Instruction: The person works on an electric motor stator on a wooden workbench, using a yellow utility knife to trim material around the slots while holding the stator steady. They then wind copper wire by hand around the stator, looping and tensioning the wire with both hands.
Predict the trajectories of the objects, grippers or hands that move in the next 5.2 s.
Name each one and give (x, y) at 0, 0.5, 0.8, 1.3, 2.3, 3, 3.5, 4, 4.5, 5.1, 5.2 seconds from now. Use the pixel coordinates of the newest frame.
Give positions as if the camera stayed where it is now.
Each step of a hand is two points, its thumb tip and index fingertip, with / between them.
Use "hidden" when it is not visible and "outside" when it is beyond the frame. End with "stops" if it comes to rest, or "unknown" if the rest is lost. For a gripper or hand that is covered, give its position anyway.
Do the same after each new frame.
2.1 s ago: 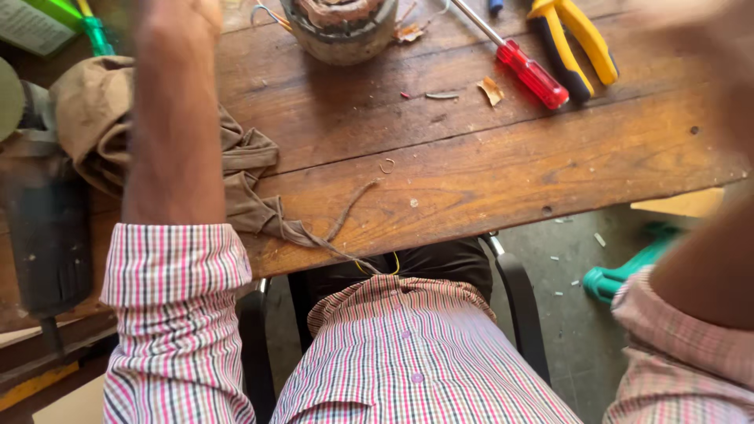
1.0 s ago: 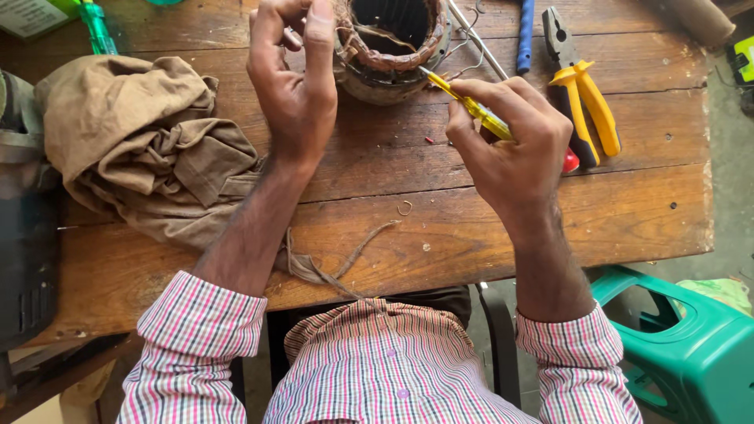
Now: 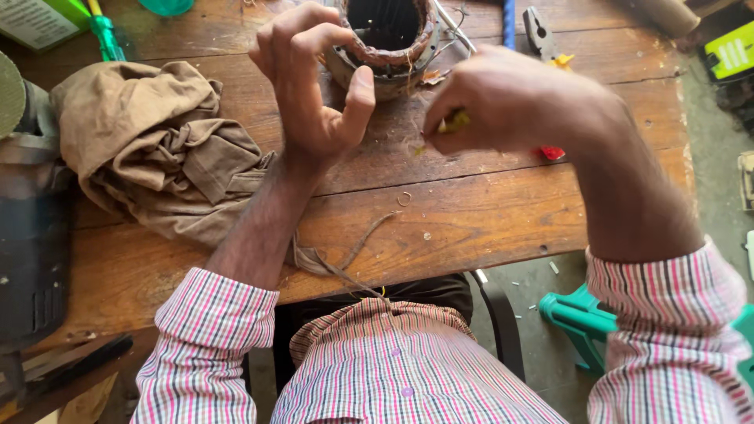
yellow-handled tester screwdriver: (452, 122) (486, 54) (469, 68) (464, 69) (485, 82) (444, 188) (468, 67) (434, 150) (542, 412) (612, 358) (598, 332)
thin copper-colored winding strand: hidden hidden hidden hidden (412, 90) (406, 87) (413, 70) (411, 110) (442, 173) (434, 110) (434, 110)
left hand: (365, 72)/(345, 38) (361, 65)/(348, 39) (362, 65)/(351, 40) (358, 66)/(347, 43) (379, 81)/(372, 36) (365, 67)/(363, 27) (364, 67)/(359, 28) (373, 63)/(367, 37) (368, 66)/(362, 40) (410, 101)/(415, 88) (412, 108)/(417, 93)
right hand: (436, 142)/(426, 128) (462, 61)/(459, 42) (447, 73)/(445, 58) (436, 79)/(437, 67) (455, 83)/(458, 64) (428, 186)/(424, 181) (443, 67)/(446, 62) (429, 144)/(460, 154) outside/(531, 410) (630, 360)/(621, 347) (668, 332)/(667, 326)

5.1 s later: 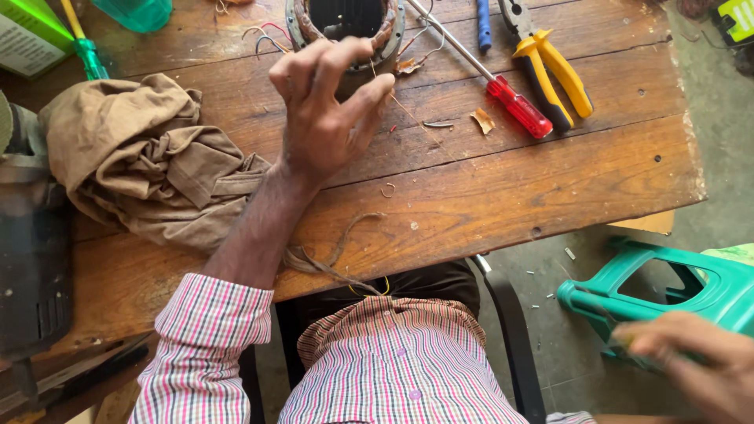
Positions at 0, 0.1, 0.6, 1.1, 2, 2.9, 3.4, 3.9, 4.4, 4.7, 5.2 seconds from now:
yellow-handled tester screwdriver: (624, 340) (605, 314) (456, 105) (421, 105) (410, 111) (423, 36) (432, 73) (433, 88) (426, 87) (424, 90) (437, 72)
left hand: (387, 94)/(389, 80) (389, 101)/(392, 85) (386, 107)/(380, 93) (390, 80)/(363, 33) (383, 82)/(363, 40) (384, 75)/(364, 43) (398, 96)/(364, 41) (392, 81)/(363, 40) (388, 76)/(363, 39) stops
right hand: (643, 341)/(633, 328) (683, 310)/(682, 303) (446, 112)/(458, 89) (414, 108)/(439, 108) (400, 117)/(418, 125) (420, 32)/(429, 29) (449, 32)/(464, 30) (433, 84)/(469, 71) (422, 82)/(452, 74) (415, 86)/(444, 80) (435, 60)/(459, 54)

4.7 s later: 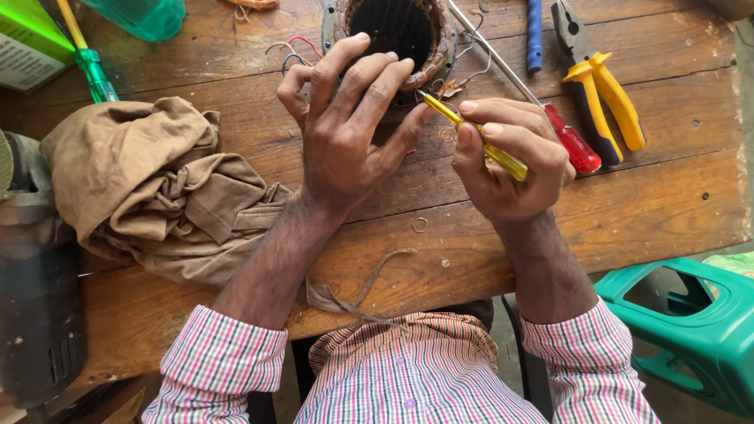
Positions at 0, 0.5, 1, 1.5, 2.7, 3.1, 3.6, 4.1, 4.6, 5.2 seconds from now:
yellow-handled tester screwdriver: (474, 134) (486, 109) (495, 101) (479, 91) (491, 107) (486, 110) (481, 90) (474, 92) stops
left hand: (429, 108)/(403, 65) (429, 104)/(405, 63) (424, 100)/(404, 63) (426, 105)/(406, 62) (423, 103)/(404, 62) (426, 103)/(405, 60) (410, 98)/(405, 62) stops
right hand: (461, 126)/(500, 128) (486, 95)/(515, 91) (507, 82)/(531, 82) (493, 78)/(497, 71) (500, 93)/(521, 91) (489, 96)/(511, 95) (497, 77)/(500, 66) (493, 78)/(494, 68) (487, 90)/(491, 74) (480, 99)/(477, 80)

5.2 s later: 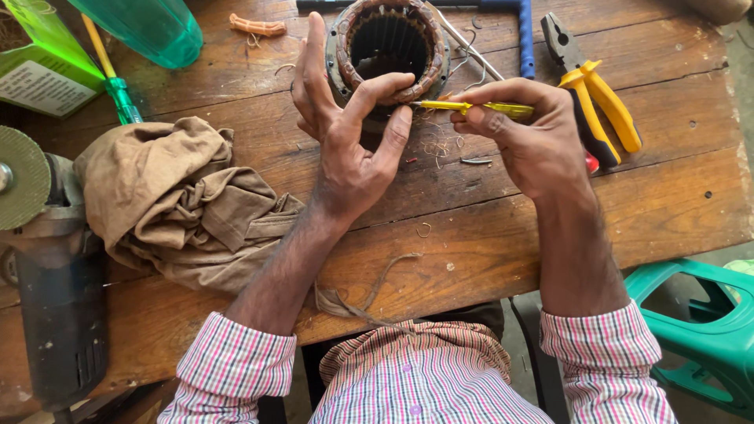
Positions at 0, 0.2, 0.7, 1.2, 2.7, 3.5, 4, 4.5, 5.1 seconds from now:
yellow-handled tester screwdriver: (469, 108) (466, 109) (472, 92) (480, 69) hidden (467, 171) (480, 134) (461, 127) (484, 270)
thin copper-colored winding strand: (436, 148) (436, 148) (436, 148) (436, 148) (436, 148) (436, 148) (436, 148) (436, 148) (430, 164)
left hand: (405, 113)/(405, 93) (411, 119)/(407, 86) (394, 126)/(406, 79) (400, 117)/(408, 76) (438, 81)/(419, 75) (401, 52)/(385, 23) (391, 53)/(382, 37) stops
right hand: (475, 110)/(472, 92) (477, 104)/(466, 89) (467, 103)/(459, 124) (496, 82)/(481, 106) outside (455, 183)/(454, 155) (472, 133)/(480, 117) (459, 134)/(455, 116) (469, 287)/(458, 282)

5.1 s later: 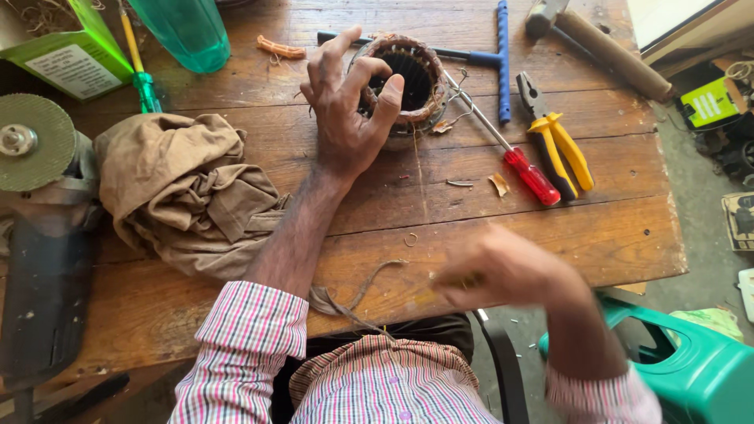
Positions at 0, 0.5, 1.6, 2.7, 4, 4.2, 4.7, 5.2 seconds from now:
yellow-handled tester screwdriver: (462, 283) (593, 400) (525, 239) (529, 235) (532, 235) (502, 206) (454, 170) (447, 164)
thin copper-colored winding strand: (421, 183) (414, 159) (430, 162) (447, 156) hidden hidden hidden hidden
left hand: (400, 82)/(387, 74) (386, 80)/(379, 71) (427, 176)/(427, 172) (414, 139)/(420, 126) (415, 151)/(403, 133) (416, 136)/(401, 98) stops
right hand: (448, 298)/(438, 292) (586, 415)/(578, 385) (516, 238)/(533, 221) (522, 237)/(536, 220) (522, 233)/(539, 223) (495, 202)/(509, 194) (443, 167)/(457, 151) (435, 170)/(441, 144)

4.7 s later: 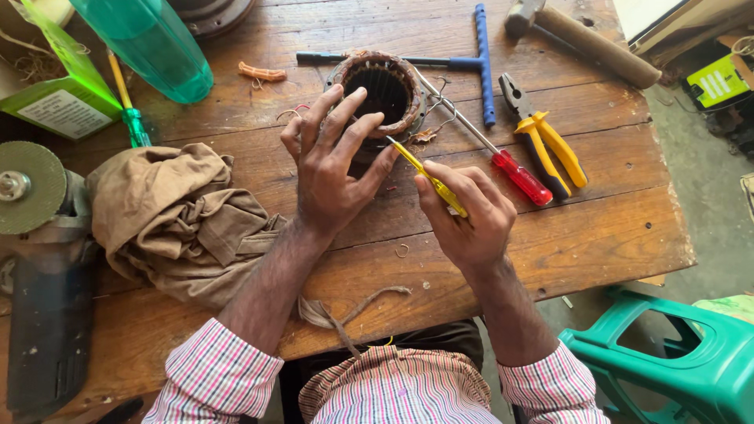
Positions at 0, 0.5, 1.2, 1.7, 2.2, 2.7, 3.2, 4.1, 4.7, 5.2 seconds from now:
yellow-handled tester screwdriver: (431, 180) (423, 175) (410, 114) (418, 129) (419, 133) (435, 128) (434, 139) (417, 174) (440, 159) (445, 156)
left hand: (397, 150)/(379, 120) (393, 149)/(377, 117) (392, 145)/(376, 119) (390, 152)/(378, 131) (389, 156)/(374, 137) (390, 153)/(374, 139) (392, 153)/(370, 138) (391, 150)/(373, 133) (393, 148)/(378, 138) (397, 152)/(384, 136)
right hand: (420, 177)/(432, 161) (412, 181)/(415, 156) (386, 110)/(409, 126) (395, 123)/(413, 121) (397, 126)/(413, 124) (419, 116)/(429, 120) (412, 126)/(426, 126) (396, 154)/(404, 154) (424, 147)/(430, 136) (427, 142)/(435, 133)

